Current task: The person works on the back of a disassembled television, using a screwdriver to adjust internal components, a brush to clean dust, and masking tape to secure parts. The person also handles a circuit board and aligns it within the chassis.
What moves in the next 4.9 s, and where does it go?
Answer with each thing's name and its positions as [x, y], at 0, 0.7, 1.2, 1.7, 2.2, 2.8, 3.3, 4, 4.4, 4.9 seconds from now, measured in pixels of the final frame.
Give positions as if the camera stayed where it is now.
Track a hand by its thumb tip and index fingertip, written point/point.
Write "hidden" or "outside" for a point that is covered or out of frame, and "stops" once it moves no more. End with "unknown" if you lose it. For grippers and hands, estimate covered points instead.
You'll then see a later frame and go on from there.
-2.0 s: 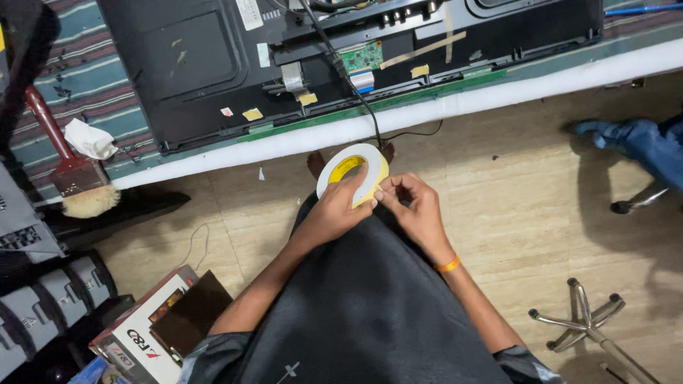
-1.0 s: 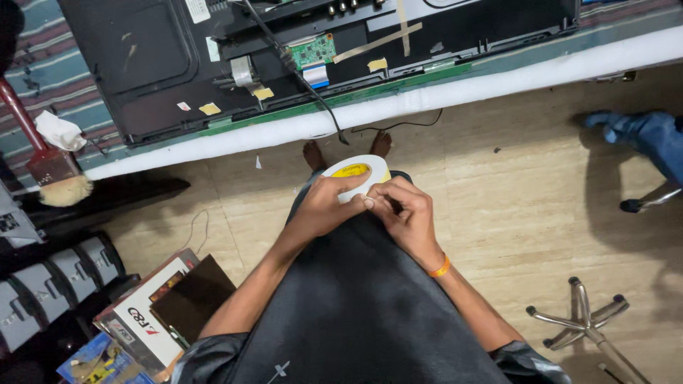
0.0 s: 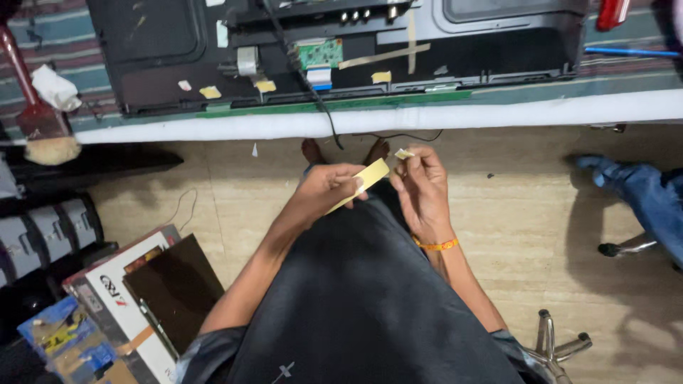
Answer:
roll of yellow-backed white tape: [363, 180] [372, 187] [375, 184] [379, 184] [367, 183] [77, 84] [48, 39] outside stops
small piece of double-sided tape: [403, 155] [442, 72] [438, 72] stops
yellow tape backing scraps: [210, 93] [210, 93] [210, 93] [210, 93] [210, 93] [210, 93] [210, 93] [210, 93] [212, 88] [261, 140]
left hand: [358, 181]/[372, 174] [364, 193]/[377, 180] [364, 191]/[375, 177] [369, 190]/[379, 176] [349, 191]/[361, 175] [65, 113]/[11, 96] unknown
right hand: [414, 160]/[412, 155] [450, 70]/[453, 63] [446, 70]/[450, 62] [440, 67]/[466, 49] [449, 66]/[486, 45] [492, 100]/[498, 100] [410, 108]/[416, 107] [266, 101]/[268, 100] [292, 91]/[291, 87] [291, 84]/[286, 81]

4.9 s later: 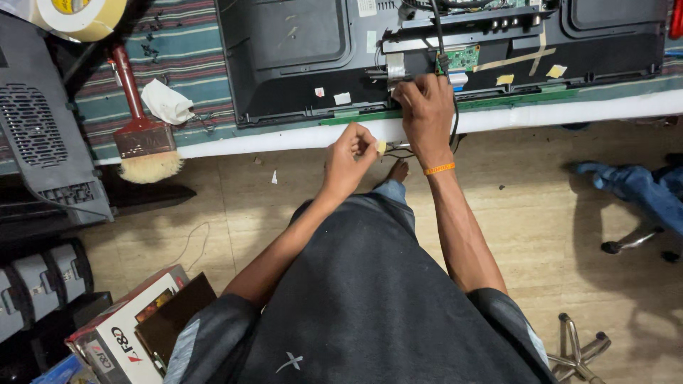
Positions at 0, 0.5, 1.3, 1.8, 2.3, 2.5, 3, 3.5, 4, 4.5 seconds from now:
yellow tape backing scraps: [381, 147] [408, 147] [454, 139] [475, 137] [482, 141] [484, 142] [489, 152] [497, 149] [509, 152] [503, 171]
left hand: [376, 144]/[371, 140] [405, 142]/[411, 137] [445, 135]/[447, 132] [463, 134]/[465, 129] [470, 137]/[471, 134] [472, 139]/[473, 135] [476, 148]/[478, 145] [486, 144]/[486, 140] [494, 151]/[497, 145] [484, 166]/[489, 149]
right hand: [399, 95]/[400, 92] [415, 144]/[415, 140] [504, 94]/[507, 91] [537, 80]/[544, 79] [531, 80]/[542, 77] [532, 81]/[537, 75] [540, 75]/[529, 70] [556, 81]/[558, 80] [499, 153]/[501, 141] [508, 158]/[492, 150]

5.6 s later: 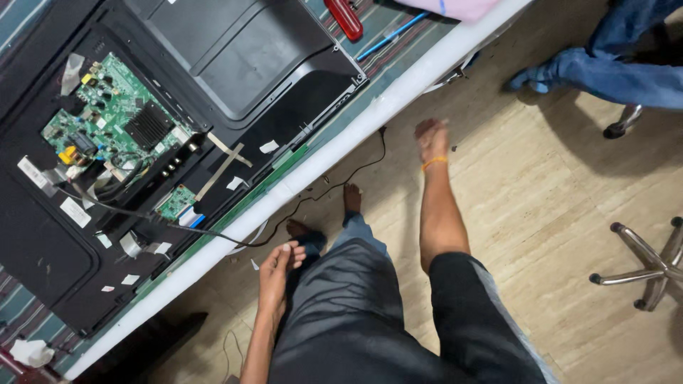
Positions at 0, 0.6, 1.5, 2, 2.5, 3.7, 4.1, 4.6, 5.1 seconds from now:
long narrow green circuit board: [219, 228] [219, 228] [219, 228] [219, 228] [209, 218] [210, 207] [207, 207] [197, 218] [197, 220]
left hand: [286, 246]/[297, 243] [304, 222]/[317, 220] [193, 280]/[193, 280] [161, 278]/[138, 282] [144, 275]/[126, 277] [128, 268]/[121, 271] [126, 268]/[118, 271] [131, 266]/[120, 271] [130, 273]/[112, 280]
right hand: [454, 99]/[432, 111] [363, 204]/[364, 205] [333, 148]/[333, 139] [324, 133]/[317, 113] [321, 122]/[313, 112] [208, 188]/[196, 176] [211, 170]/[200, 162] [303, 119]/[299, 107] [303, 117]/[303, 106]

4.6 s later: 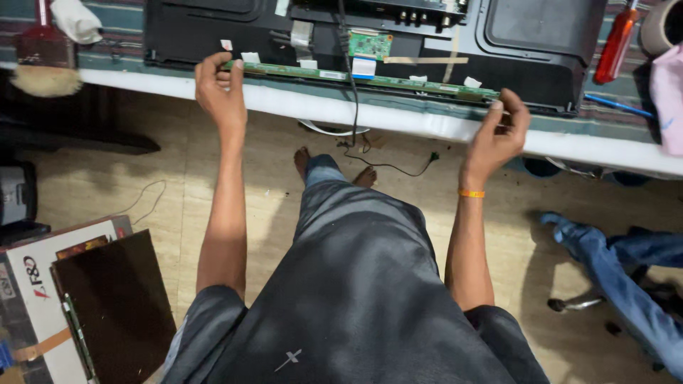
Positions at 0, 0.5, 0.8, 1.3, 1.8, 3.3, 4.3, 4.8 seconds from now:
left hand: [240, 54]/[229, 48] [236, 59]/[219, 48] [228, 58]/[217, 47] [228, 57]/[215, 45] [230, 50]/[219, 41] [249, 53]/[232, 50] [251, 64]/[239, 58] [251, 66]/[238, 61]
right hand: [492, 97]/[498, 86] [491, 95]/[502, 88] [497, 91]/[506, 86] [498, 84]/[509, 80] [499, 81]/[507, 80] [503, 84]/[509, 81] [497, 95]/[505, 90] [483, 96]/[502, 93]

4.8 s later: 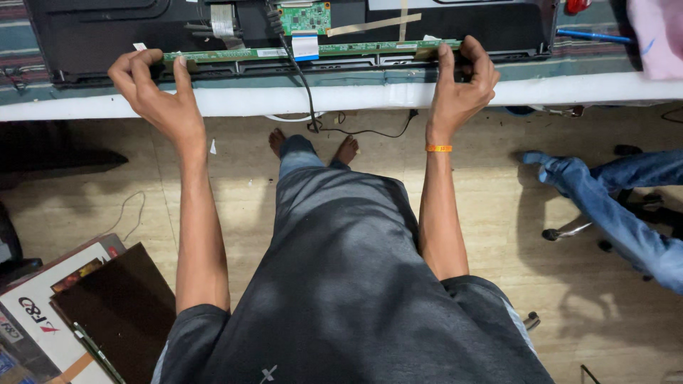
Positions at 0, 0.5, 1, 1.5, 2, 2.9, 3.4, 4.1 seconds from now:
left hand: [183, 60]/[164, 58] [192, 61]/[174, 56] [287, 91]/[283, 56] [303, 71]/[270, 38] [286, 76]/[275, 38] [292, 59]/[287, 32] [297, 49]/[292, 32] [300, 44]/[291, 29]
right hand: [445, 46]/[465, 39] [421, 48]/[451, 33] [352, 81]/[362, 50] [322, 44]/[321, 14] [303, 26]/[301, 14] [298, 23]/[303, 20] [310, 29]/[314, 22] [324, 31]/[325, 25]

